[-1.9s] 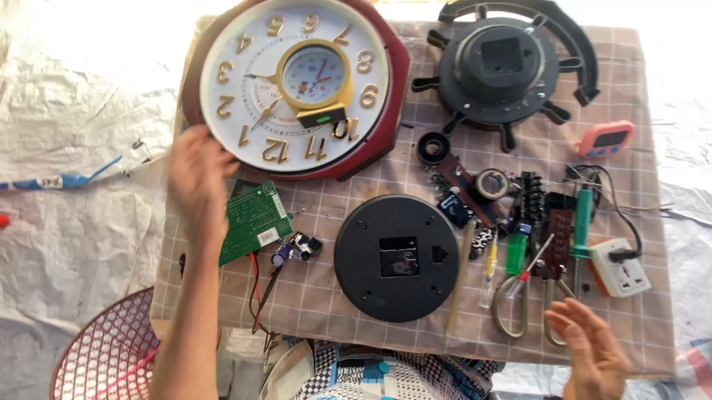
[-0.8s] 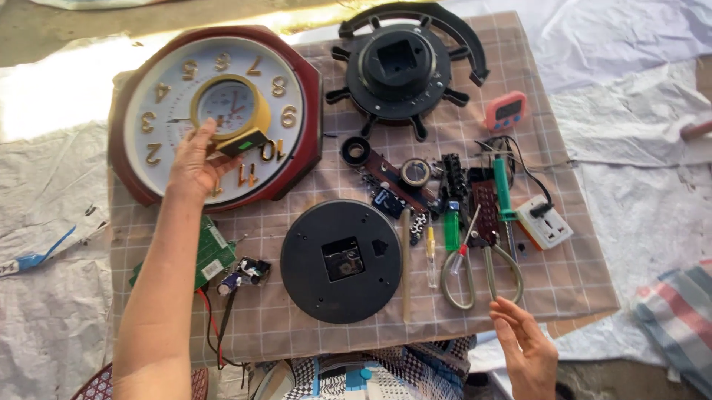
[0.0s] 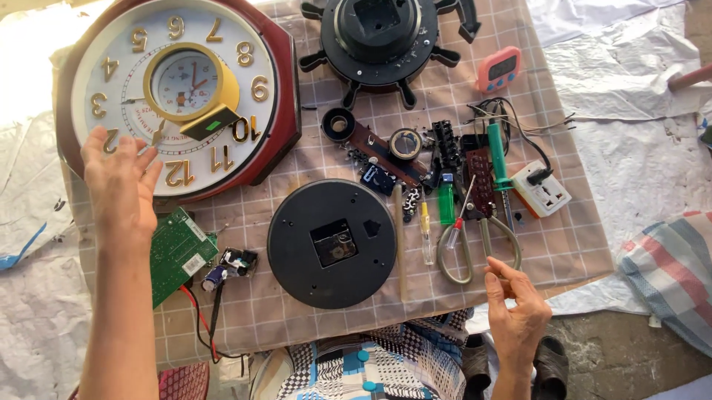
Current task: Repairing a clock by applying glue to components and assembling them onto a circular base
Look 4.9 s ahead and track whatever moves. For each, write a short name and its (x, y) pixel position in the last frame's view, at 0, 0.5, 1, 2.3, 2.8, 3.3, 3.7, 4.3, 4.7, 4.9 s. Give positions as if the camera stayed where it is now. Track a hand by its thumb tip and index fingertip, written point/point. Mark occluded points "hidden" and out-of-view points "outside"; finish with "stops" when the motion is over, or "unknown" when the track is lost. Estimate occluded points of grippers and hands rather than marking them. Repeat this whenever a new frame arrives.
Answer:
round black clock base: (332, 243) (332, 243) (335, 248) (154, 280) (338, 244) (346, 252) stops
small yellow alarm clock: (189, 88) (189, 88) (189, 88) (189, 88) (189, 88) (189, 88) (189, 88) (192, 89) (209, 71) (254, 48)
left hand: (124, 136)/(104, 128) (286, 282)/(260, 249) (289, 271)/(265, 242) (108, 359)/(78, 326) (296, 268)/(280, 236) (284, 285)/(271, 256) (211, 312)/(238, 291) (177, 340)/(175, 314) (183, 337)/(180, 311) (183, 336)/(181, 310)
right hand: (490, 275)/(490, 260) (393, 261)/(402, 238) (403, 258)/(401, 235) (442, 249)/(446, 237) (486, 256)/(488, 246) (453, 243)/(450, 231) (313, 176)/(307, 150) (206, 129)/(195, 103) (216, 119)/(211, 89) (259, 103)/(256, 73)

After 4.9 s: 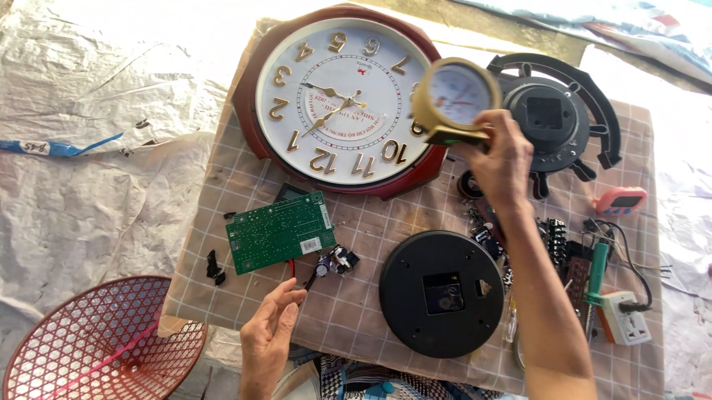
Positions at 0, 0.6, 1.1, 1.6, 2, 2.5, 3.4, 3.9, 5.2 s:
small yellow alarm clock: (456, 99) (571, 101) (574, 103) (566, 126) stops
large red-framed wall clock: (346, 101) (346, 101) (346, 101) (346, 101) (346, 101) (351, 94) (360, 89) (354, 95) (346, 118)
left hand: (293, 307)/(294, 282) (295, 306)/(295, 282) (297, 310)/(298, 285) (240, 306)/(243, 289) (221, 321)/(222, 305) (224, 325)/(226, 307) (291, 226)/(288, 197) (407, 176)/(401, 155) (389, 294)/(403, 271)
right hand: (452, 145)/(474, 124) (553, 139)/(583, 124) (555, 148)/(610, 114) (430, 157)/(456, 122) (429, 148)/(468, 123) (432, 121)/(430, 118) (461, 129)/(462, 132) (447, 135)/(450, 142) (431, 163)/(445, 153)

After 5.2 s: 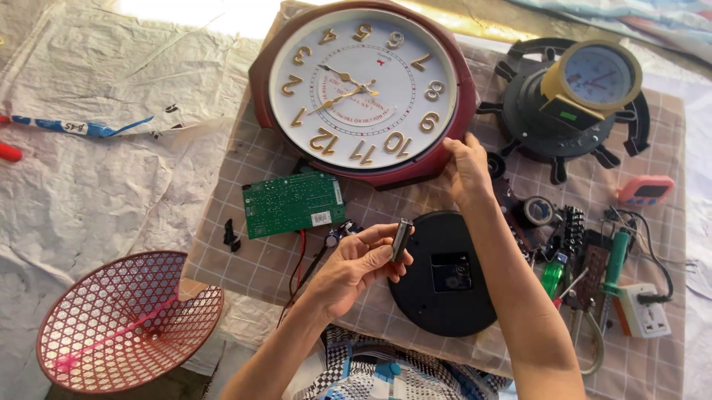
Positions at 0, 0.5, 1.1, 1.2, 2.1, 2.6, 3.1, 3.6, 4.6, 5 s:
round black clock base: (447, 273) (447, 273) (452, 263) (453, 262) (454, 260) (451, 261) (453, 260) (459, 261) (471, 267) (463, 272)
black and silver AA battery: (400, 240) (476, 268) (513, 266) (515, 268) (457, 244) (457, 243) (457, 243) (472, 253) stops
left hand: (393, 248)/(408, 229) (452, 268)/(458, 263) (408, 253)/(406, 225) (411, 248)/(414, 221) (418, 234)/(429, 222) (426, 246)/(443, 241) (425, 249)/(444, 241) (417, 241)/(405, 210) (447, 270)/(429, 221) (440, 277)/(432, 261)
right hand: (444, 138)/(459, 129) (482, 279)/(478, 256) (520, 274)/(518, 266) (521, 279)/(518, 271) (467, 255)/(469, 246) (462, 255)/(463, 251) (468, 255)/(470, 247) (483, 271)/(509, 248) (492, 271)/(513, 251) (488, 270)/(501, 254)

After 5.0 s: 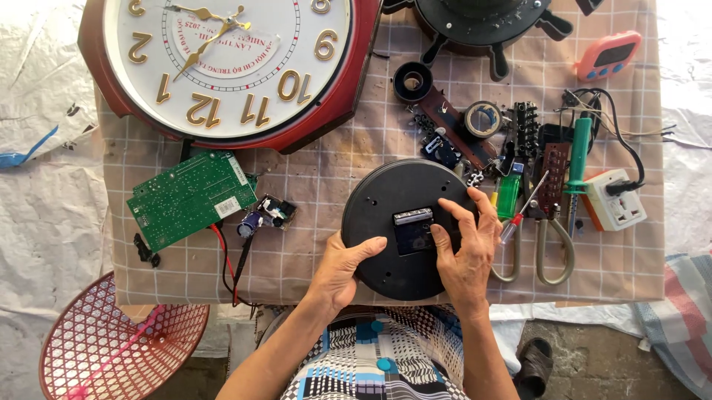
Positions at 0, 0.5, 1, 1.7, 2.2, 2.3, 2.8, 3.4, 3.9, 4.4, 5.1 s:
round black clock base: (409, 229) (400, 232) (387, 237) (373, 242) (360, 235) (365, 237) (367, 243) (359, 227) (357, 227) (356, 224) (368, 241)
black and silver AA battery: (413, 217) (413, 217) (413, 217) (412, 150) (408, 158) stops
left hand: (387, 241)/(378, 222) (372, 246)/(365, 223) (362, 251)/(357, 231) (347, 254)/(342, 234) (335, 261)/(331, 237) (344, 263)/(336, 237) (349, 267)/(342, 242) (337, 242)/(332, 220) (334, 240)/(329, 224) (325, 246)/(321, 222) (341, 269)/(338, 239)
right hand: (432, 223)/(443, 200) (465, 227)/(475, 197) (410, 234)/(419, 210) (404, 154)/(412, 145) (377, 242)/(431, 158) (380, 243)/(438, 154) (384, 251)/(427, 162) (367, 243)/(357, 215) (362, 242)/(354, 213) (413, 209)/(426, 169) (390, 241)/(434, 177)

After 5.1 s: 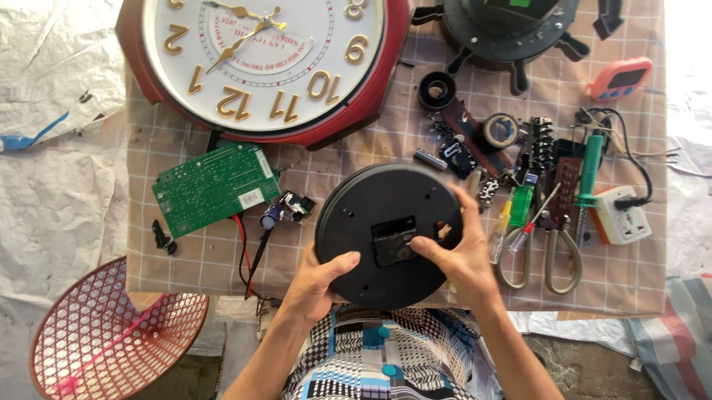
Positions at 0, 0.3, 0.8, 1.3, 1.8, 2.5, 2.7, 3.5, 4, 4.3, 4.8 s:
round black clock base: (389, 236) (337, 251) (340, 250) (396, 222) (386, 217) stops
black and silver AA battery: (431, 160) (431, 160) (432, 158) (519, 212) (555, 263) (501, 264) (483, 261) (387, 241) (368, 246) (363, 239) (390, 234)
left hand: (361, 261)/(358, 233) (299, 270)/(296, 247) (292, 254)/(288, 240) (355, 210)/(357, 207) (355, 204)/(340, 186) (360, 202)/(336, 172) (358, 210)/(337, 178) (393, 247)/(396, 236) (366, 247)/(372, 230) (357, 237)/(357, 224) (381, 241)/(376, 220)
right hand: (411, 237)/(455, 178) (458, 232)/(472, 197) (434, 169)/(443, 152) (521, 224)/(508, 215) (555, 276)/(545, 264) (508, 279)/(499, 259) (492, 272)/(467, 260) (482, 272)/(480, 264) (466, 261)/(480, 227) (465, 263)/(476, 235) (419, 268)/(432, 244)

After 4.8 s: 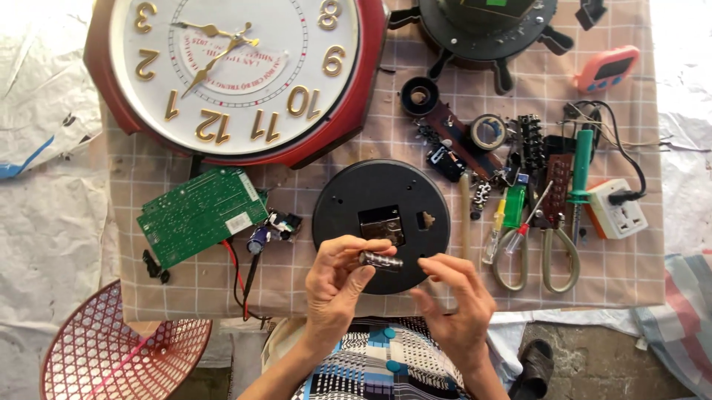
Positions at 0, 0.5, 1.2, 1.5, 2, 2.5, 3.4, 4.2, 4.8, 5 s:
round black clock base: (380, 226) (380, 226) (385, 231) (387, 230) (391, 229) (392, 229) (396, 229) (348, 237) (359, 236) (357, 236)
black and silver AA battery: (382, 261) (448, 241) (444, 233) (418, 223) (388, 221) (389, 219) (471, 203) (436, 203) stops
small screwdriver with red and clear handle: (524, 228) (524, 228) (524, 228) (524, 228) (524, 228) (524, 228) (524, 228) (524, 228) (522, 230) (539, 239)
left hand: (374, 268)/(367, 247) (328, 257)/(314, 225) (340, 236)/(320, 204) (349, 226)/(331, 191) (352, 223)/(336, 189) (352, 221)/(337, 188) (364, 236)/(344, 184) (313, 254)/(280, 207) (332, 255)/(326, 228) (330, 255)/(327, 234)
right hand: (415, 289)/(427, 263) (445, 252)/(449, 242) (446, 241)/(449, 231) (425, 229)/(426, 216) (399, 218)/(391, 212) (404, 226)/(389, 222) (479, 204)/(470, 195) (439, 205)/(449, 202) (510, 238)/(535, 218) (535, 250)/(536, 236)

